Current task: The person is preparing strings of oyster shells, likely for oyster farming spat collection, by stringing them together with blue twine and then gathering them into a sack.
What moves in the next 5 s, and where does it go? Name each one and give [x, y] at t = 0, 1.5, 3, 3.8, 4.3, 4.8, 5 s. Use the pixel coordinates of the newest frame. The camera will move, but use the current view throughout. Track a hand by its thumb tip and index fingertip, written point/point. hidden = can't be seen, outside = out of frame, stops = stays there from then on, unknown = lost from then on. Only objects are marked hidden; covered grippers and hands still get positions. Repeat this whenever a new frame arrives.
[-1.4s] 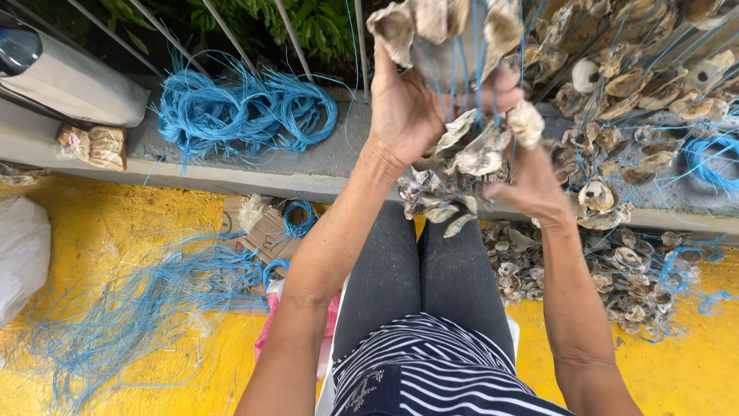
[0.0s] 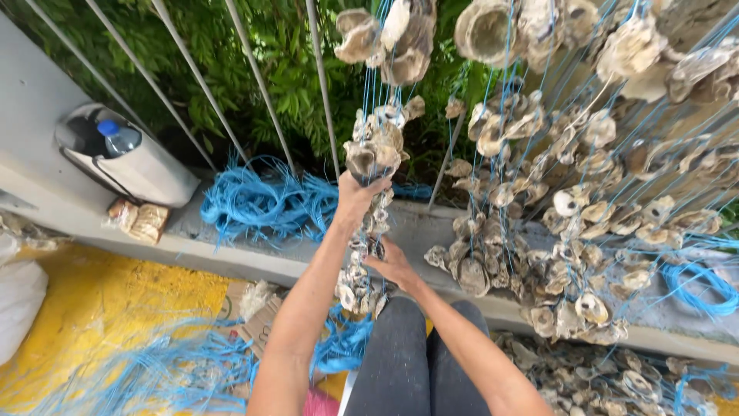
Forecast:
bunch of oyster shells on blue twine: [374, 156] [404, 149] stops
bunch of oyster shells on blue twine: [502, 133] [486, 139] [470, 162] [464, 180] [459, 179] [458, 174] [458, 164]
oyster shell bunch with one white cord: [583, 156] [583, 156] [583, 156] [568, 172] [588, 189] [584, 175] [584, 158]
left hand: [390, 181]/[386, 162] [458, 143]/[459, 141] [493, 205]/[483, 192] [470, 231]/[472, 233] [470, 222]/[468, 226] [475, 217]/[467, 218] [474, 200]/[466, 200]
right hand: [363, 256]/[372, 231] [470, 202]/[495, 168] [509, 214]/[495, 197] [502, 227]/[499, 225] [552, 298]/[559, 299] [582, 295]/[564, 271] [534, 263]/[540, 238]

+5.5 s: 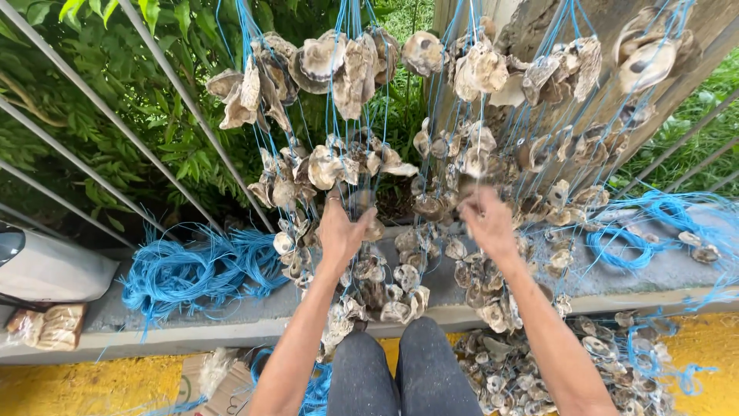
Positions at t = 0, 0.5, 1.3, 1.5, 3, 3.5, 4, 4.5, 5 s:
oyster shell bunch with one white cord: [462, 156] [456, 150] [451, 158] [447, 167] [472, 194] [459, 172] [446, 179] [444, 167] [444, 167]
left hand: [371, 212]/[343, 201] [401, 241]/[378, 219] [451, 205]/[410, 172] [453, 215]/[415, 177] [453, 235]/[450, 232] [451, 260]/[404, 237] [417, 289]/[406, 261] [357, 323]/[357, 317] [408, 391]/[410, 374]
right hand: [467, 205]/[466, 193] [444, 229]/[432, 213] [507, 120]/[483, 108] [501, 144]/[462, 142] [478, 313]/[470, 313] [490, 273]/[474, 272] [451, 284]/[476, 262] [408, 308]/[410, 281] [420, 294]/[423, 271]

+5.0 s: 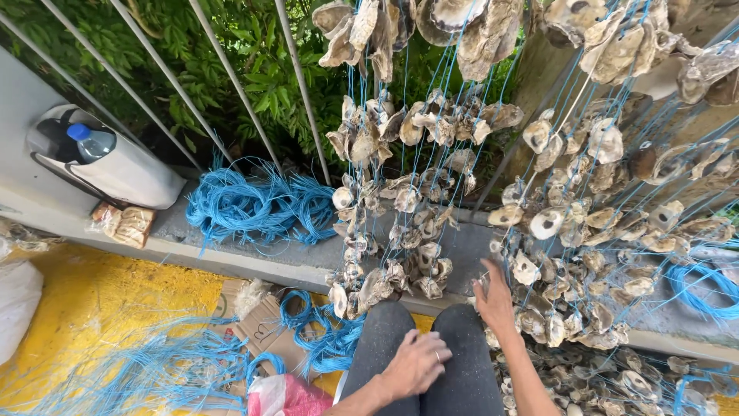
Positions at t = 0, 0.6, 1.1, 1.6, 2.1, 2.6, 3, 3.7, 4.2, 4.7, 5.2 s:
single strand of blue twine: hidden hidden hidden hidden hidden hidden outside outside [334, 26] [311, 110] [304, 160]
left hand: [441, 371]/[447, 355] [395, 384]/[404, 351] [385, 393]/[398, 367] [398, 404]/[413, 382] [316, 275]/[314, 268] [293, 77]/[298, 66] outside outside outside [295, 133]/[303, 129] [277, 276]/[284, 264]
right hand: [475, 281]/[484, 259] [447, 302]/[443, 283] [444, 312]/[441, 294] [445, 317]/[444, 298] [436, 319]/[436, 303] [429, 336]/[426, 324] [426, 340]/[422, 335] [426, 340]/[422, 335] [429, 339]/[425, 336] [396, 253]/[392, 226] [381, 187]/[376, 167]

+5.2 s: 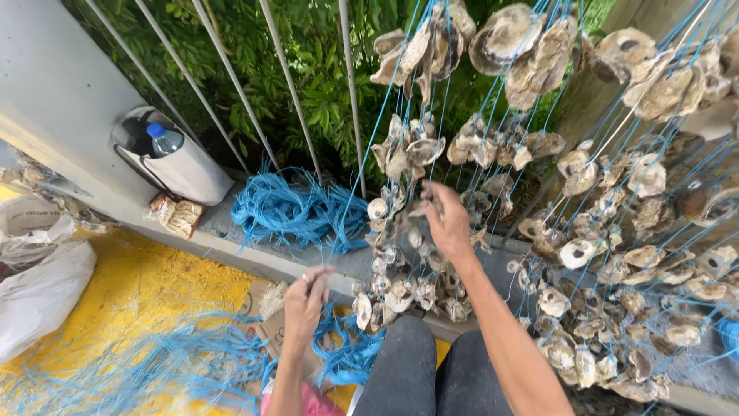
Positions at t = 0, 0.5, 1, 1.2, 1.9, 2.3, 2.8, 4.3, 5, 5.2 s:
bunch of oyster shells on blue twine: [404, 159] [410, 164] [403, 178] [403, 178] [403, 178] [392, 191] [397, 187] [414, 164] stops
single strand of blue twine: [360, 173] [377, 213] [374, 266] [373, 306] [482, 335] [433, 318] [448, 316] [431, 224] [409, 225] [419, 226]
left hand: [323, 277]/[330, 267] [347, 340]/[358, 335] [338, 394]/[344, 393] [350, 402]/[356, 398] [345, 354]/[333, 341] [380, 294]/[373, 279] [385, 307]/[361, 281] [424, 294]/[435, 279] [402, 285]/[412, 283] [424, 282]/[432, 283]
right hand: [429, 206]/[426, 186] [427, 230]/[424, 224] [409, 283]/[420, 255] [379, 325]/[367, 311] [481, 363]/[465, 351] [433, 378]/[420, 372] [449, 377]/[438, 370] [432, 351]/[428, 348] [444, 234]/[450, 202] [440, 223]/[450, 193]

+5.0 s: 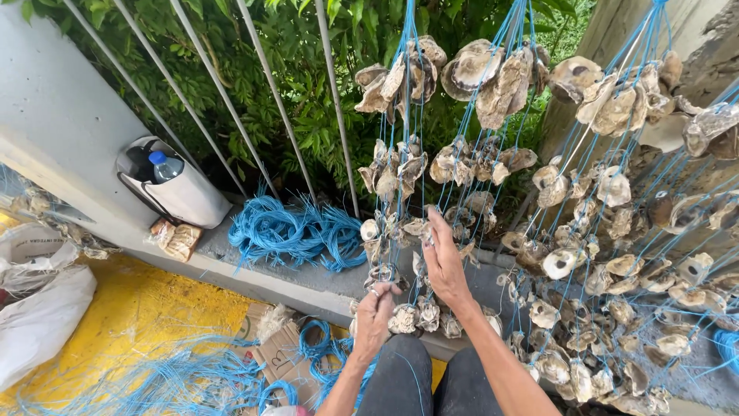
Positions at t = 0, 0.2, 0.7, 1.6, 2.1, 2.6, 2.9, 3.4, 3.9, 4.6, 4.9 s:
single strand of blue twine: [395, 237] [404, 238] [438, 178] [424, 184] [441, 225] [424, 256] [425, 254] [430, 250] [423, 251] [340, 213] [372, 241]
left hand: [390, 296]/[399, 294] [411, 292]/[418, 292] [438, 218]/[447, 200] [434, 220]/[432, 199] [453, 313]/[462, 306] [434, 352]/[441, 347] [431, 350]/[437, 343] [430, 348]/[437, 341] [421, 368]/[433, 351] [295, 317]/[302, 315] [346, 335]/[350, 334]
right hand: [426, 244]/[431, 213] [423, 234]/[432, 205] [442, 230]/[449, 200] [474, 255]/[471, 226] [468, 376]/[461, 369] [467, 389]/[460, 382] [458, 384]/[453, 379] [471, 358]/[463, 348] [468, 358]/[458, 351] [467, 354]/[456, 346] [456, 354]/[447, 346]

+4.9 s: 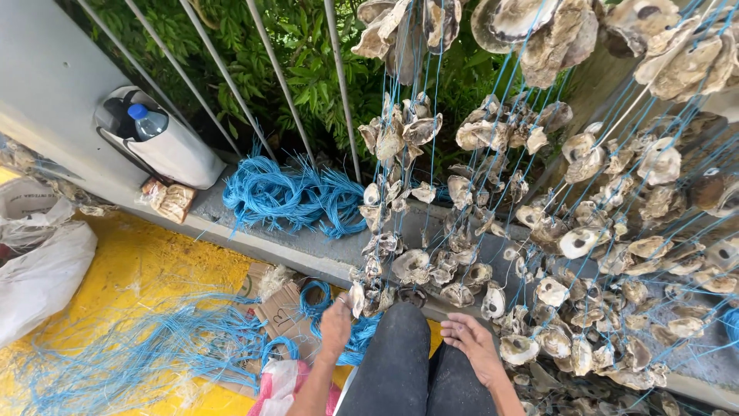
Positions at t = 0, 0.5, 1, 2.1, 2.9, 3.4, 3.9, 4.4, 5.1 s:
bunch of oyster shells on blue twine: [396, 144] [396, 144] [384, 164] [385, 174] [379, 186] [373, 179] [374, 178] [371, 167] [368, 156]
bunch of oyster shells on blue twine: [503, 141] [503, 141] [503, 141] [499, 168] [515, 179] [502, 161] stops
single strand of blue twine: [372, 208] [353, 228] [348, 239] [411, 213] [417, 218] [409, 229] [406, 214] [410, 201] [417, 180]
left hand: [343, 303]/[348, 302] [327, 305]/[331, 305] [324, 307]/[328, 307] [391, 231]/[392, 210] [381, 240]/[381, 218] [375, 251]/[376, 227] [359, 250]/[372, 238] [325, 320]/[335, 327] [362, 305]/[369, 309]
right hand: [455, 326]/[446, 317] [413, 250]/[436, 221] [368, 263]/[383, 229] [433, 252]/[462, 232] [492, 309]/[490, 292] [380, 293]/[384, 263] [353, 325]/[357, 292] [375, 301]/[375, 279] [413, 278]/[402, 275]

